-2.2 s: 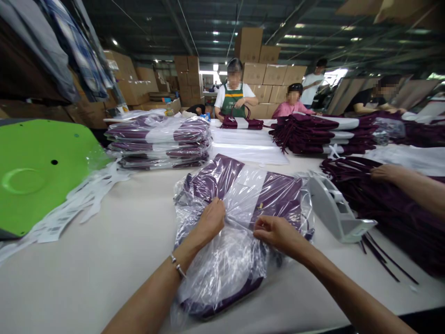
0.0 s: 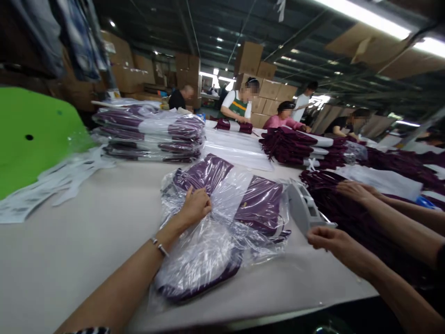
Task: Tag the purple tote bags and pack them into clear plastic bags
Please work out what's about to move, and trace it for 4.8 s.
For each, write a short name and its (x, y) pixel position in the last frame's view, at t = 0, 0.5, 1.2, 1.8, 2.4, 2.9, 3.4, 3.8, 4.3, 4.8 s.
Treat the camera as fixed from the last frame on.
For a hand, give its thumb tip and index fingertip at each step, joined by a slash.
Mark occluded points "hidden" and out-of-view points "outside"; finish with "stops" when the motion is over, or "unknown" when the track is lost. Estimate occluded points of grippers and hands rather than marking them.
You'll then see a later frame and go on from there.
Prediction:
purple tote bags in a clear plastic bag: (222, 218) (221, 219) (218, 220) (219, 209) (218, 210) (218, 210) (218, 216) stops
left hand: (208, 207)/(210, 209) (207, 207)/(210, 205) (208, 206)/(210, 209) (207, 207)/(206, 187) stops
right hand: (307, 237)/(309, 242) (213, 218)/(213, 213) (221, 207)/(229, 184) (212, 215)/(220, 187) (323, 216)/(325, 222) (339, 218)/(343, 225) (312, 232)/(316, 241) (209, 214)/(211, 213) (211, 212)/(207, 197) (211, 211)/(212, 183)

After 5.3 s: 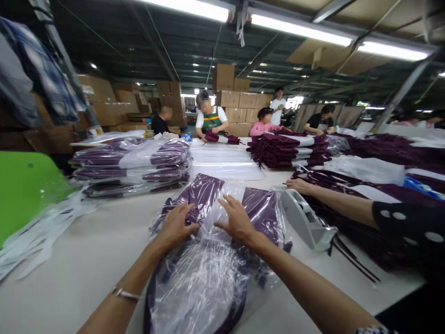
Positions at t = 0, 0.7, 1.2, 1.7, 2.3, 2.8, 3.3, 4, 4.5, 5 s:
purple tote bags in a clear plastic bag: (212, 241) (220, 230) (184, 242) (175, 260) (178, 256) (178, 254) (177, 251) (170, 256) (168, 257) (166, 260)
left hand: (192, 223)/(189, 206) (187, 197)/(187, 197) (208, 209)/(209, 203) (234, 298)/(236, 273) (232, 284)/(232, 288) (239, 293)/(237, 285) (235, 295)/(240, 287) (221, 273)/(232, 262) (220, 268)/(222, 263) (217, 273)/(219, 265)
right hand: (219, 222)/(221, 198) (272, 216)/(273, 210) outside (257, 310)/(255, 303) (248, 288)/(246, 284) (240, 284)/(242, 288) (257, 288)/(242, 288) (246, 273)/(237, 259) (233, 277)/(225, 264) (228, 285)/(227, 257)

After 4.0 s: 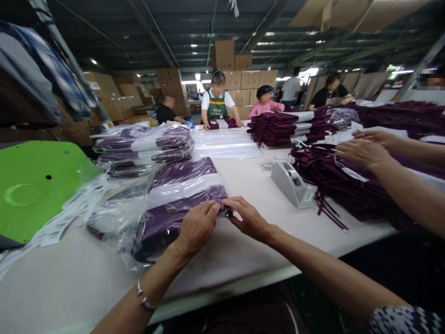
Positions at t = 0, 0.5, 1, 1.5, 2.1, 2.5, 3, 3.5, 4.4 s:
purple tote bags in a clear plastic bag: (174, 202) (172, 202) (170, 203) (169, 203) (176, 198) (175, 199) (175, 200) (171, 205) (164, 206)
left hand: (213, 216)/(221, 208) (211, 212)/(213, 209) (209, 215)/(210, 210) (210, 221)/(212, 211) (208, 224)/(219, 218) (211, 227)/(222, 221) (209, 228)/(222, 222) (214, 227)/(223, 223) (221, 228)/(226, 223)
right hand: (231, 216)/(222, 204) (219, 215)/(213, 207) (215, 220)/(215, 202) (219, 217)/(216, 213) (271, 189)/(270, 185) (301, 180)/(304, 180) (312, 185)/(318, 181) (311, 203)/(320, 205) (223, 223)/(237, 223)

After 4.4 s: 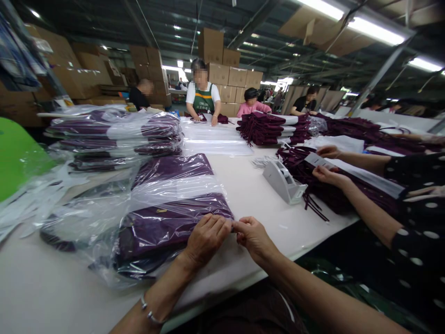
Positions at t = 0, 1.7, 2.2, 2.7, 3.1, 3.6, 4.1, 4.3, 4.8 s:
purple tote bags in a clear plastic bag: (160, 206) (148, 239) (124, 263) (181, 243) (210, 207) (201, 197) (207, 194) (208, 191) (211, 191)
left hand: (227, 228)/(231, 222) (176, 324)/(193, 315) unknown
right hand: (231, 222)/(242, 222) (223, 266)/(218, 268) (209, 218)/(212, 215) (255, 277)/(259, 276) (222, 252)/(229, 253) (199, 251)/(200, 247) (185, 247)/(183, 244) (185, 240)/(186, 241) (192, 234)/(191, 237)

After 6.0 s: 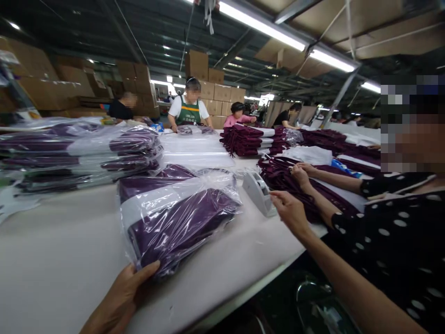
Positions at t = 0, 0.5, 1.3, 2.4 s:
left hand: (163, 259)/(163, 255) (168, 260)/(164, 250) (176, 257)/(172, 245) (182, 254)/(180, 245)

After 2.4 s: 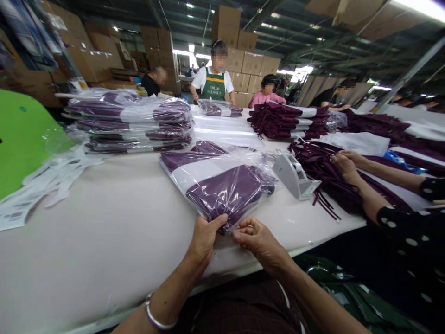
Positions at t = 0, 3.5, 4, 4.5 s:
purple tote bags in a clear plastic bag: (219, 181) (216, 148) (161, 23) (130, 94)
left hand: (229, 215)/(223, 208) (134, 136)/(143, 147) (161, 94)/(169, 96) (171, 139)/(173, 141)

